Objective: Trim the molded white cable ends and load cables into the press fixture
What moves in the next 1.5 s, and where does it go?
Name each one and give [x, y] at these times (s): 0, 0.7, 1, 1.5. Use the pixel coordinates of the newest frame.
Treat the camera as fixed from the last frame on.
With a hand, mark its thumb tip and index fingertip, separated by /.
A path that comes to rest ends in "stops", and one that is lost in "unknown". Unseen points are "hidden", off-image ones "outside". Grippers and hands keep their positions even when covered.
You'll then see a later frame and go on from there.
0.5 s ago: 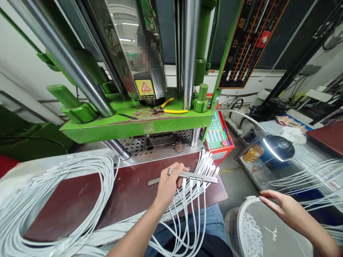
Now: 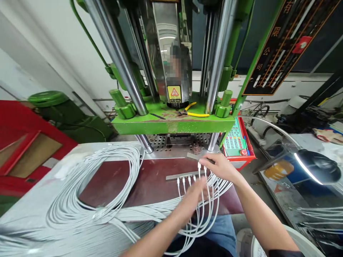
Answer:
metal fixture strip: [200, 159] [181, 158] [178, 160] [178, 160]
right hand: [200, 161]/[201, 166] [180, 161]/[183, 157] [176, 165]/[181, 161] [178, 167]/[181, 170]

